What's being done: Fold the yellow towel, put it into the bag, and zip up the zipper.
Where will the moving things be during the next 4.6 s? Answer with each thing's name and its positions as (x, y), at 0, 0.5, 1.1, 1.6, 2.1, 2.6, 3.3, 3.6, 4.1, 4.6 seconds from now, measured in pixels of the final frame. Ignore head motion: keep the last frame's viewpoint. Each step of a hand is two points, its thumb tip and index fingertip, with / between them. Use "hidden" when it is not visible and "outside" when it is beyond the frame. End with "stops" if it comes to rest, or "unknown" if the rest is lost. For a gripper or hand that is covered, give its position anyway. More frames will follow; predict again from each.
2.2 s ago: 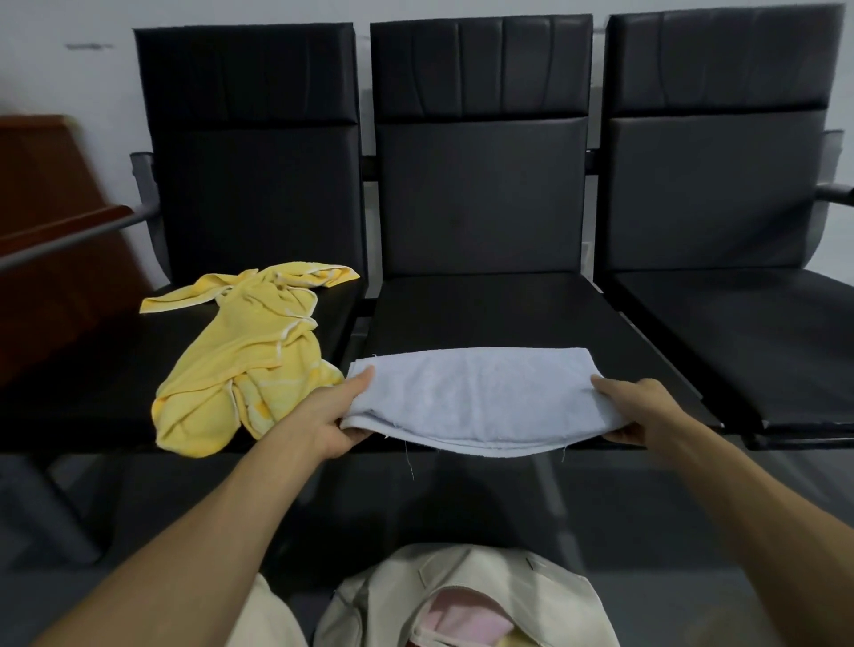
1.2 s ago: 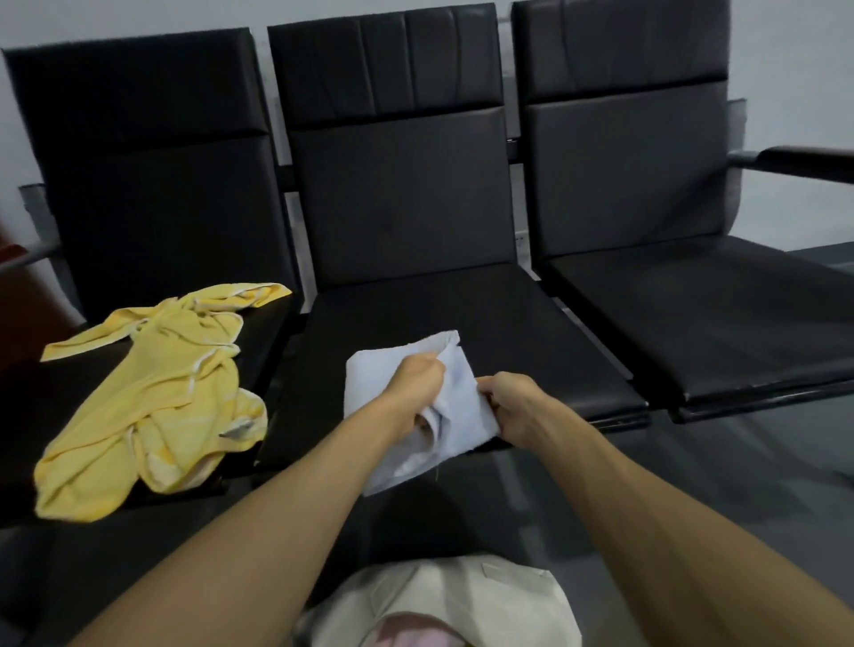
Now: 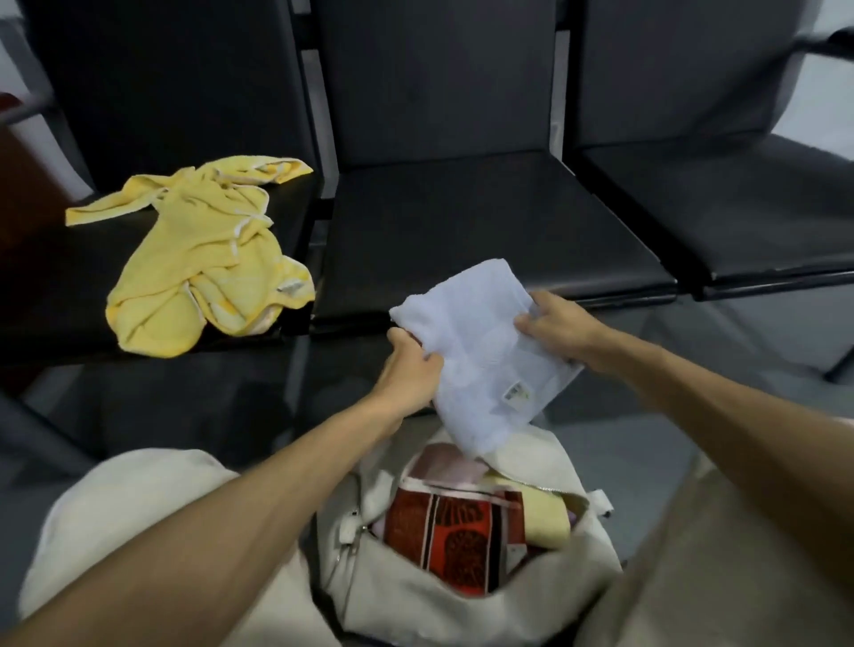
light blue towel: (483, 352) (513, 522) (500, 519) (498, 501) (503, 511) (506, 510) (508, 523) (507, 528) (486, 463) (486, 463)
cream zippered bag: (467, 534) (467, 534) (451, 530) (452, 524) (449, 526) (451, 525) (439, 461) stops
left hand: (436, 349)/(423, 340) (467, 520)/(454, 483) (509, 560)/(526, 535) (517, 534)/(532, 509) (498, 557)/(518, 545) (499, 562)/(517, 535) (459, 489)/(452, 472) (458, 503)/(450, 502) (426, 454)/(425, 449) (248, 313)/(259, 309)
right hand: (521, 314)/(525, 316) (541, 487)/(549, 488) (570, 525)/(571, 524) (590, 550)/(575, 541) (584, 584)/(568, 585) (552, 601)/(539, 598) (515, 463)/(518, 470) (477, 451)/(474, 444) (485, 410)/(474, 409) (339, 304)/(336, 309)

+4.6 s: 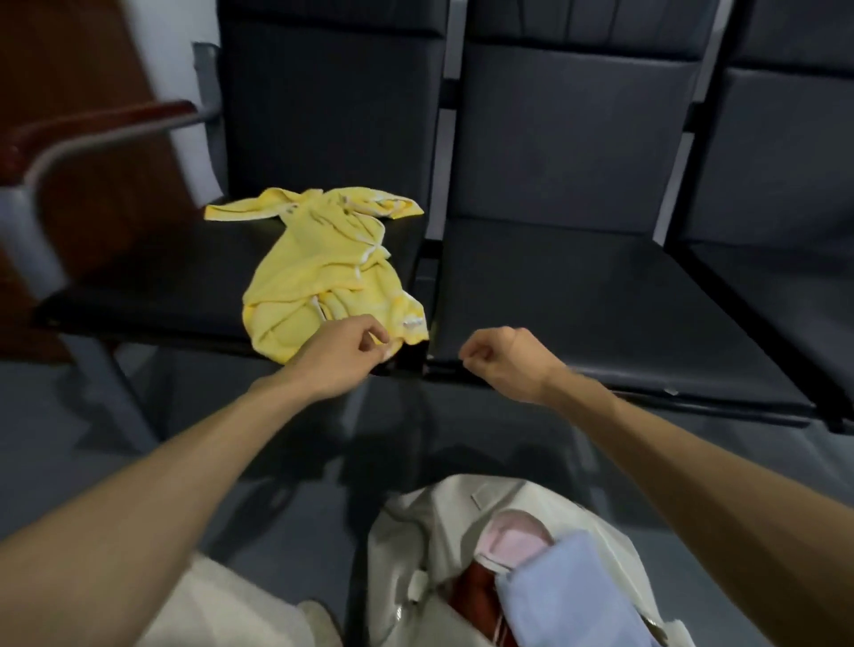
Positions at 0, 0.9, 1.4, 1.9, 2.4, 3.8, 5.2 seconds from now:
yellow towel: (318, 260) (321, 263) (318, 267) (445, 219) (546, 326) (531, 391) (508, 380)
left hand: (383, 344)/(392, 341) (255, 328)/(239, 329) (280, 227)/(300, 222) (368, 240)/(386, 241) (506, 297)/(498, 302) (561, 333)/(568, 358) (471, 325)/(481, 329)
right hand: (469, 353)/(460, 356) (393, 336)/(384, 341) (367, 234)/(353, 263) (470, 189)/(478, 172) (650, 311)/(631, 314) (572, 373)/(573, 381) (604, 334)/(606, 333)

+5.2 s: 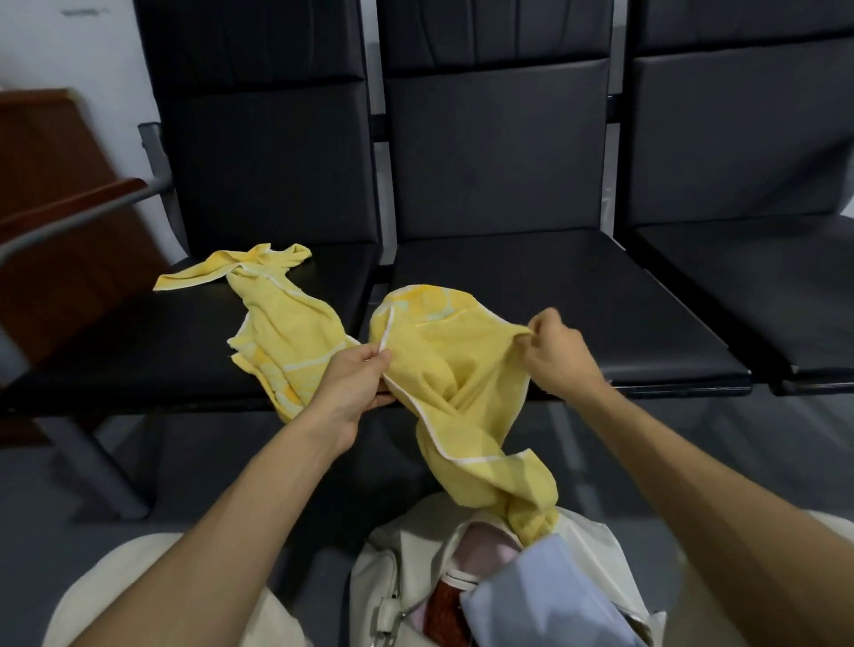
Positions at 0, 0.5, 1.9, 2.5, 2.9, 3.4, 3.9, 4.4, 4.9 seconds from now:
yellow towel: (456, 394) (511, 416) (494, 433) (509, 443) (509, 411) (506, 422) (504, 420) (500, 418) (507, 368)
left hand: (387, 350)/(401, 352) (353, 313)/(358, 308) (360, 309)/(364, 322) (357, 265)/(372, 266) (356, 279)/(366, 281) (354, 299)/(355, 298) (357, 302)/(351, 292) (348, 303)/(343, 290) (329, 240)/(337, 233)
right hand: (525, 336)/(528, 334) (688, 270)/(679, 276) (631, 315)/(634, 313) (690, 278)/(680, 281) (720, 277)/(697, 281) (691, 283)/(689, 279) (679, 292)/(687, 282) (680, 296)/(688, 286) (741, 236)/(735, 236)

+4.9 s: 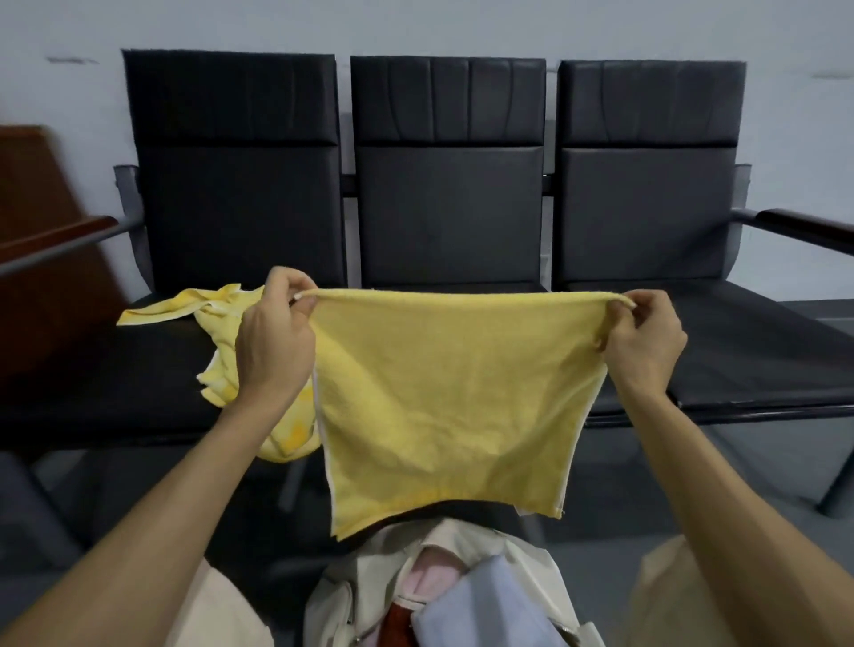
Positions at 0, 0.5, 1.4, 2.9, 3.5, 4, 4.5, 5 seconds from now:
yellow towel: (451, 400) (454, 385) (446, 346) (432, 378) (457, 387) (455, 393) (463, 443) (479, 624)
left hand: (309, 294)/(316, 289) (298, 281)/(311, 289) (355, 306)/(364, 307) (345, 335)/(339, 336) (493, 375)/(505, 373) (413, 368)/(419, 349) (408, 450)/(401, 383) (417, 619)/(422, 607)
right hand: (621, 302)/(617, 302) (620, 279)/(609, 273) (546, 302)/(538, 301) (521, 378)/(519, 384) (506, 378)/(497, 389) (483, 372)/(482, 372) (467, 409)/(444, 395) (485, 567)/(482, 569)

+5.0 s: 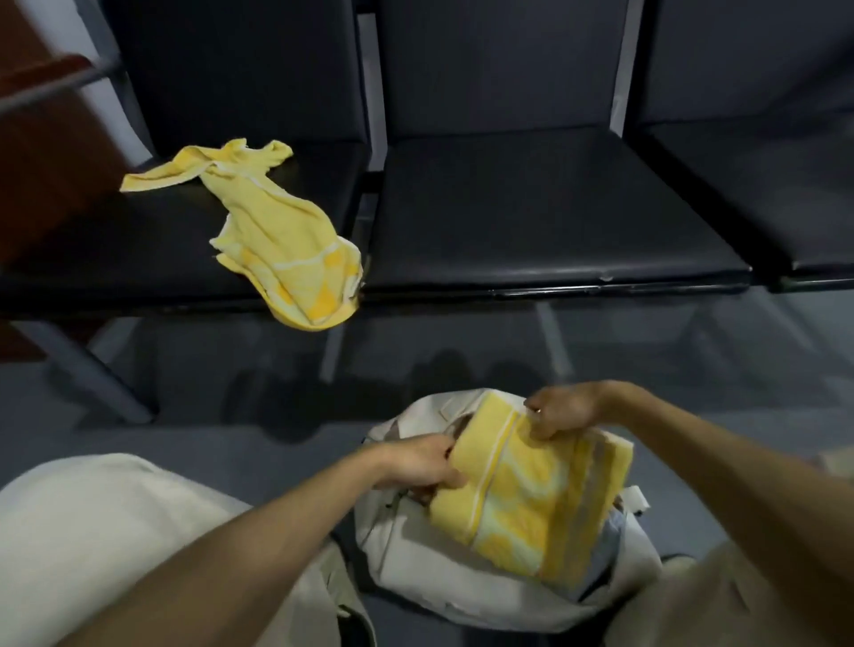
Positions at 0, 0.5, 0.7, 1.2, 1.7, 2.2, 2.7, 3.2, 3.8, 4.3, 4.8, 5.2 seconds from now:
yellow towel: (527, 487) (503, 504) (495, 501) (458, 494) (463, 464) (470, 467) (470, 457) (457, 463) (456, 468) (454, 466) (486, 471) (471, 470)
cream zippered bag: (504, 514) (489, 502) (493, 502) (499, 495) (498, 489) (501, 497) (491, 503) (488, 504) (495, 505) (489, 505) (502, 503) (499, 503)
left hand: (464, 480)/(468, 469) (445, 445)/(438, 447) (427, 424)/(428, 431) (429, 402)/(422, 421) (444, 399)/(433, 409) (433, 413)/(432, 427) (434, 487)/(443, 486) (408, 520)/(435, 488) (413, 499)/(409, 493) (414, 512)/(416, 514) (498, 456)/(512, 442) (502, 484)/(515, 473)
right hand: (535, 437)/(530, 438) (510, 437)/(521, 441) (488, 460)/(490, 430) (425, 495)/(417, 456) (426, 440)/(434, 414) (442, 484)/(431, 456) (462, 495)/(455, 466) (479, 487)/(456, 455) (470, 492)/(460, 457) (477, 492)/(457, 472) (549, 442)/(538, 444) (574, 470)/(564, 447)

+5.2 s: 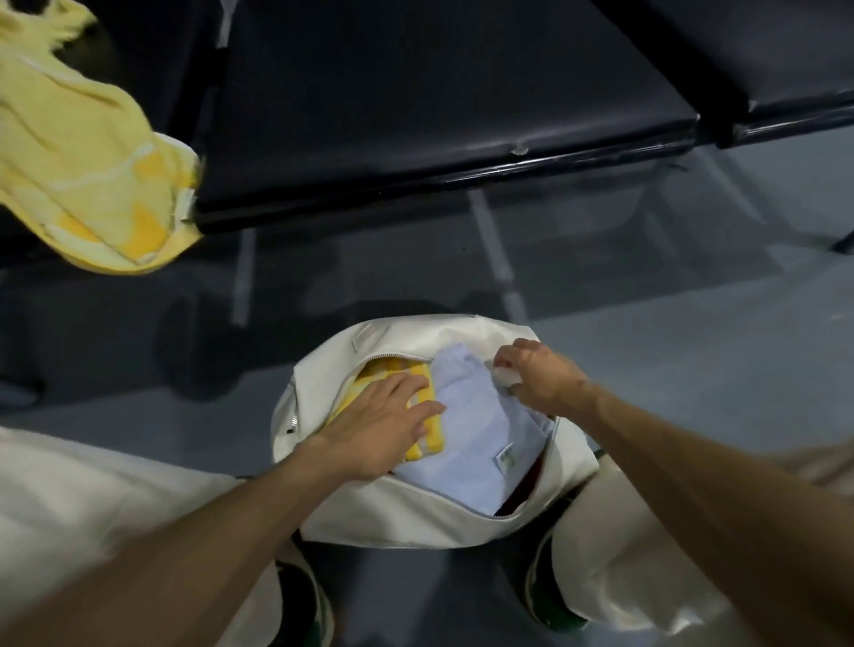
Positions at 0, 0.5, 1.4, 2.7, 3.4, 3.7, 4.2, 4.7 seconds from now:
light blue towel: (474, 434) (485, 440) (476, 398) stops
yellow towel: (73, 153) (73, 153) (73, 153) (55, 103) (322, 172) (324, 183) (301, 181) (361, 184)
cream zippered bag: (430, 432) (434, 432) (412, 398) stops
left hand: (425, 417)/(442, 401) (464, 424)/(465, 389) (356, 290)/(389, 288) outside (231, 156)/(220, 159) (254, 148)/(250, 140) (190, 112)/(199, 124) (256, 173)/(249, 156)
right hand: (508, 385)/(498, 362) (508, 351)/(514, 355) (481, 277)/(472, 292) (117, 53)/(113, 73) (421, 162)/(410, 183) (356, 138)/(354, 115) (345, 61)/(341, 75) (437, 83)/(431, 79)

